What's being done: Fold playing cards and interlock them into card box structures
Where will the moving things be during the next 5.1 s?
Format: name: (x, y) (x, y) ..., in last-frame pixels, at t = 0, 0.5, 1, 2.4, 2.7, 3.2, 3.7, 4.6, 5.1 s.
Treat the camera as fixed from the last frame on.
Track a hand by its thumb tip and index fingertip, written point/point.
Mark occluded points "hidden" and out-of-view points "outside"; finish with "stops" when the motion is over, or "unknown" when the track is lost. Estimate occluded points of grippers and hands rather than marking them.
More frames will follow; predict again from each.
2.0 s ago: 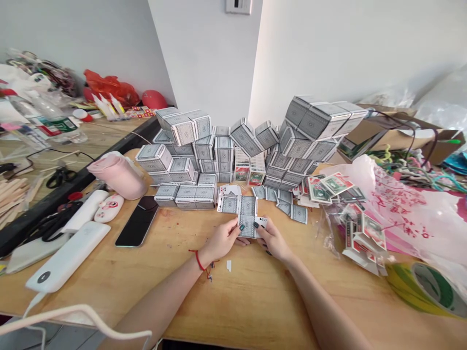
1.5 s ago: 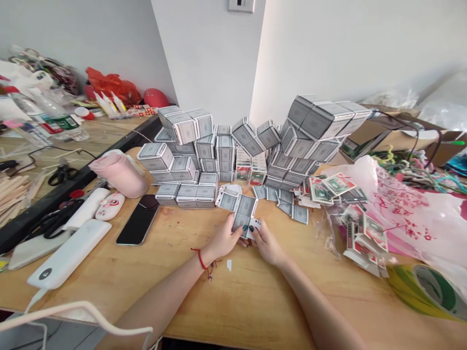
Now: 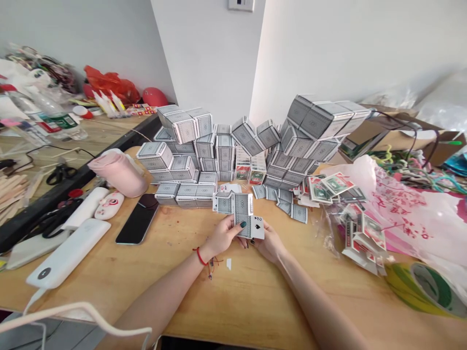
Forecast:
interlocked playing card assembly: (239, 212) (238, 212) (240, 213) (245, 213) (247, 220) (250, 209) (252, 216) (239, 230) (239, 233)
ace of spades card: (230, 189) (230, 189) (230, 189) (230, 189) (230, 189) (230, 189) (230, 189) (231, 194) (239, 191)
left hand: (246, 224)/(247, 222) (245, 225)/(245, 224) (252, 239)/(247, 224) (248, 237)/(252, 227) (250, 239)/(254, 235) (240, 221)/(241, 210) (234, 226)/(239, 209) (231, 213)/(232, 209) (233, 214)/(233, 209)
right hand: (252, 224)/(251, 225) (252, 226)/(248, 228) (251, 222)/(253, 228) (250, 226)/(253, 235) (256, 226)/(259, 206) (259, 219)/(264, 214) (257, 219)/(253, 218) (240, 202)/(243, 207) (242, 201)/(245, 205)

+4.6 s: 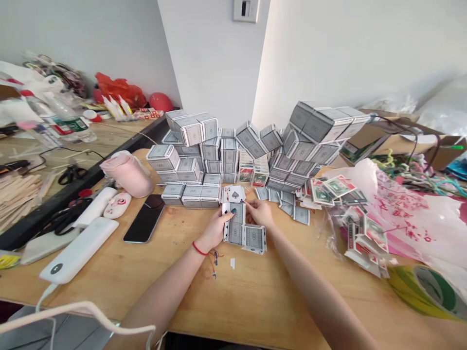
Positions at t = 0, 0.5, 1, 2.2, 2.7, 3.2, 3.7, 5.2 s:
ace of spades card: (235, 194) (243, 192) (262, 207) (258, 217) (258, 223) (263, 218) (259, 221) (257, 223)
right hand: (244, 203)/(247, 208) (246, 202)/(248, 206) (265, 218)/(267, 220) (268, 217)/(264, 219) (266, 220)/(262, 223) (271, 217)/(267, 221) (269, 219)/(264, 222) (263, 220)/(260, 226)

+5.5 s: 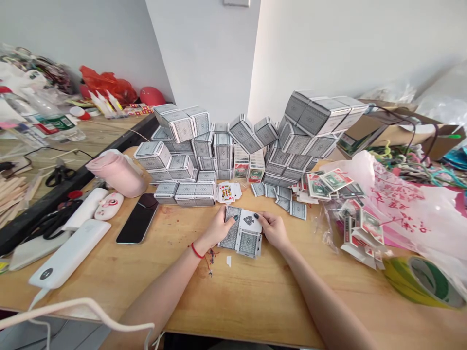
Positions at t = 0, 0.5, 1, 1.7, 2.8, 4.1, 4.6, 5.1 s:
left hand: (235, 218)/(235, 210) (235, 218)/(235, 210) (236, 219)/(236, 210) (237, 220)/(237, 214) (236, 222)/(239, 214) (244, 228)/(240, 220) (243, 230)/(241, 223) (241, 222)/(240, 216)
right hand: (257, 217)/(252, 220) (252, 215)/(247, 217) (248, 215)/(245, 222) (245, 216)/(243, 224) (255, 224)/(247, 223) (242, 223)/(249, 228) (245, 220)/(251, 231) (253, 214)/(251, 225)

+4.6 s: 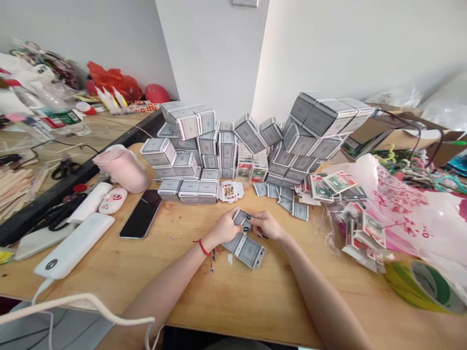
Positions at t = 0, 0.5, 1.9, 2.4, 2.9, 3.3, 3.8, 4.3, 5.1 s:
interlocked playing card assembly: (244, 242) (244, 237) (240, 224) (247, 233) (244, 244) stops
left hand: (246, 229)/(243, 222) (244, 220)/(242, 214) (239, 211)/(229, 197) (243, 217)/(243, 205) (245, 221)/(243, 215) (245, 221)/(247, 212) (245, 229)/(246, 212) (246, 228)/(245, 210) (244, 231)/(248, 211)
right hand: (247, 219)/(253, 230) (255, 213)/(253, 224) (254, 216)/(252, 215) (255, 214)/(246, 216) (250, 220)/(246, 221) (247, 220)/(248, 223) stops

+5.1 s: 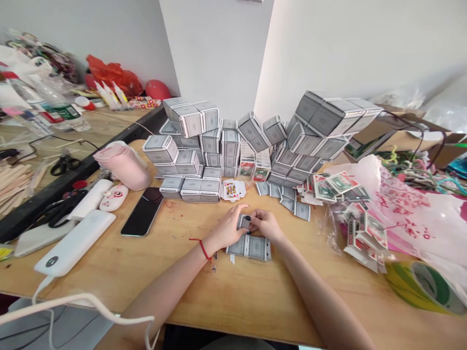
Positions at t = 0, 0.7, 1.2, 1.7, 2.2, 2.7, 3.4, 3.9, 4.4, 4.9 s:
interlocked playing card assembly: (247, 242) (246, 220) (247, 221) (246, 218) (250, 224) (251, 248) (246, 265) stops
face playing card: (231, 189) (231, 189) (231, 189) (231, 189) (231, 189) (231, 188) (232, 194) (243, 204) (239, 199) (237, 199)
folded gray-backed card: (288, 200) (288, 200) (288, 200) (288, 200) (288, 200) (288, 200) (288, 200) (288, 200) (288, 200) (262, 201)
left hand: (247, 230)/(251, 210) (232, 203)/(234, 197) (236, 212)/(240, 196) (238, 206)/(235, 196) (233, 211)/(237, 204) (235, 207)/(240, 196) (233, 206)/(239, 197) (234, 211)/(243, 212) (227, 205)/(236, 203) (232, 205)/(226, 189)
right hand: (248, 218)/(252, 221) (268, 212)/(258, 213) (265, 216)/(260, 218) (266, 216)/(259, 213) (270, 213)/(266, 208) (267, 223)/(262, 225) (264, 215)/(261, 223) (285, 201)/(283, 192) (283, 199)/(283, 197) (263, 210)/(267, 194)

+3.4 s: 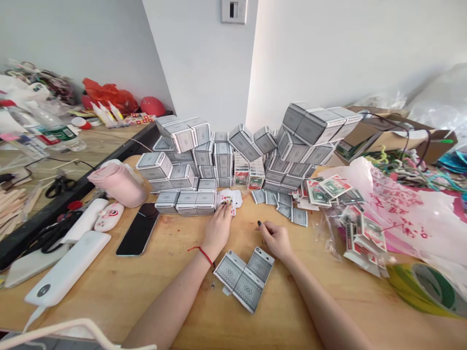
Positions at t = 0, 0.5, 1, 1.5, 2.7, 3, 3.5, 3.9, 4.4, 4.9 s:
face playing card: (228, 205) (238, 215) (235, 210) (233, 210) (237, 213) (238, 216) (238, 218) (237, 219) stops
folded gray-backed card: (285, 207) (284, 207) (284, 207) (259, 210) (258, 212) (257, 212) (257, 214) (256, 216) (255, 219) (249, 220)
left hand: (230, 217)/(235, 207) (231, 223)/(239, 223) (224, 217)/(232, 214) (228, 217)/(222, 201) (234, 220)/(232, 211) (234, 222)/(237, 209) (233, 223)/(237, 210) (232, 224)/(237, 211) stops
right hand: (261, 225)/(259, 233) (282, 208)/(279, 199) (279, 207)/(279, 204) (260, 219)/(263, 202) (261, 213)/(261, 209) (259, 216)/(262, 199) (259, 216)/(260, 204) (258, 218)/(259, 207) (256, 220)/(257, 210) (248, 225)/(250, 213)

